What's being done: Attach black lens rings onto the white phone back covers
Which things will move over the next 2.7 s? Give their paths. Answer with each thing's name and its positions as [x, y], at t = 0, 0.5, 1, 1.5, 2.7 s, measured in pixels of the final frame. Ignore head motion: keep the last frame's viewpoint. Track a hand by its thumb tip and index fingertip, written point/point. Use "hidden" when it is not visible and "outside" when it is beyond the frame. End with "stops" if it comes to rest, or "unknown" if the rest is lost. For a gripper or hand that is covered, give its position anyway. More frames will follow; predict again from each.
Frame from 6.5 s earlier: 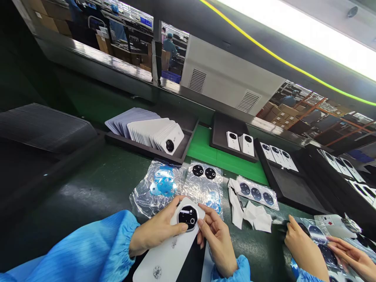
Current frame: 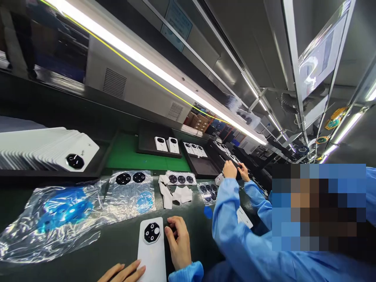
white phone back cover: [152, 255] [152, 255] [152, 255] [152, 255] [98, 248]
right hand: [167, 228]/[164, 222] [168, 226]/[164, 222] [171, 223]/[166, 219] [160, 217]/[155, 215] [134, 172]/[137, 169]

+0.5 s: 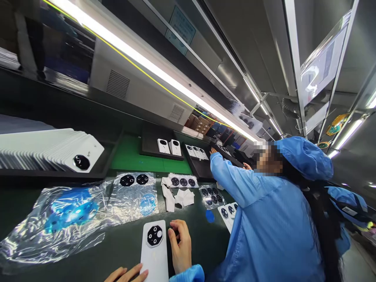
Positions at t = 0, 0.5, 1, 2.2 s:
white phone back cover: [154, 257] [154, 257] [154, 257] [99, 249]
right hand: [171, 230]/[167, 226] [174, 227]/[169, 223] [162, 220]/[158, 218] [138, 174]/[140, 172]

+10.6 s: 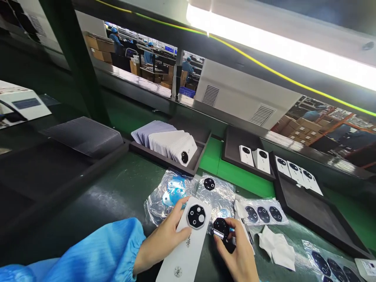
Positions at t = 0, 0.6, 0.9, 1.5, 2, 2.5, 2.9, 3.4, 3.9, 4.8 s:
white phone back cover: [186, 245] [204, 225] stops
black lens ring: [221, 229] [229, 226] stops
left hand: [192, 229]/[192, 198] [211, 214]/[207, 190] stops
right hand: [218, 232]/[224, 222] [228, 230]/[229, 222] stops

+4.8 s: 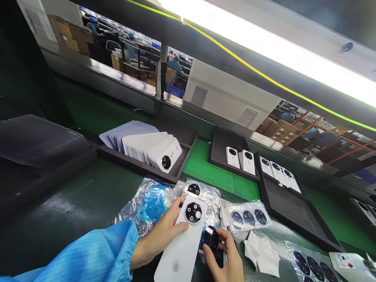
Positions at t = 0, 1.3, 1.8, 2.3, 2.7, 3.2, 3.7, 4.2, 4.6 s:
white phone back cover: [183, 240] outside outside outside outside outside outside outside outside
black lens ring: [211, 237] [187, 266] [186, 266] [186, 266] [186, 268] [182, 270] [178, 269] [176, 268] [175, 263]
left hand: [192, 225]/[191, 197] [182, 277]/[184, 248] [181, 276]/[184, 246] [182, 274]/[184, 245] [180, 276]/[184, 254] [181, 256]/[177, 258] [176, 249]/[174, 254] [173, 250]/[174, 252] [173, 245]/[173, 247]
right hand: [208, 242]/[212, 232] [186, 278]/[189, 255] [187, 279]/[189, 255] [187, 279]/[188, 255] [183, 274]/[188, 256] [178, 275]/[184, 255] [184, 278]/[183, 258] [184, 280]/[181, 260] [197, 262]/[198, 247]

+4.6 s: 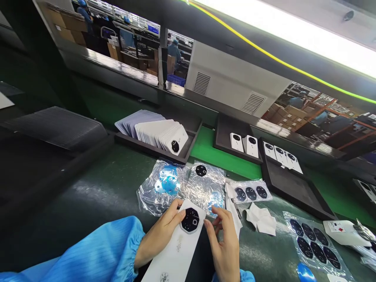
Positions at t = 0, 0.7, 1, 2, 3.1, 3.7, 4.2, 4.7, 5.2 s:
white phone back cover: [176, 248] [176, 247] [177, 250] [182, 264] [179, 259] [178, 264] [182, 254] [180, 241] [182, 247]
black lens ring: [190, 219] [191, 219] [190, 221] [188, 235] [186, 232] [183, 233] [191, 228] [192, 216] [193, 218]
left hand: [188, 206]/[187, 211] [200, 223]/[192, 212] [200, 228]/[192, 213] [198, 216]/[190, 220] [193, 214]/[189, 217] [187, 219]/[186, 221] [192, 225]/[192, 215] [190, 225]/[191, 214] [195, 215]/[189, 215]
right hand: [207, 218]/[208, 209] [204, 218]/[202, 228] [204, 219]/[201, 228] [197, 224]/[198, 236] [193, 234]/[196, 232] [191, 226]/[195, 232] [201, 218]/[199, 227] [192, 225]/[193, 211] [198, 218]/[192, 211]

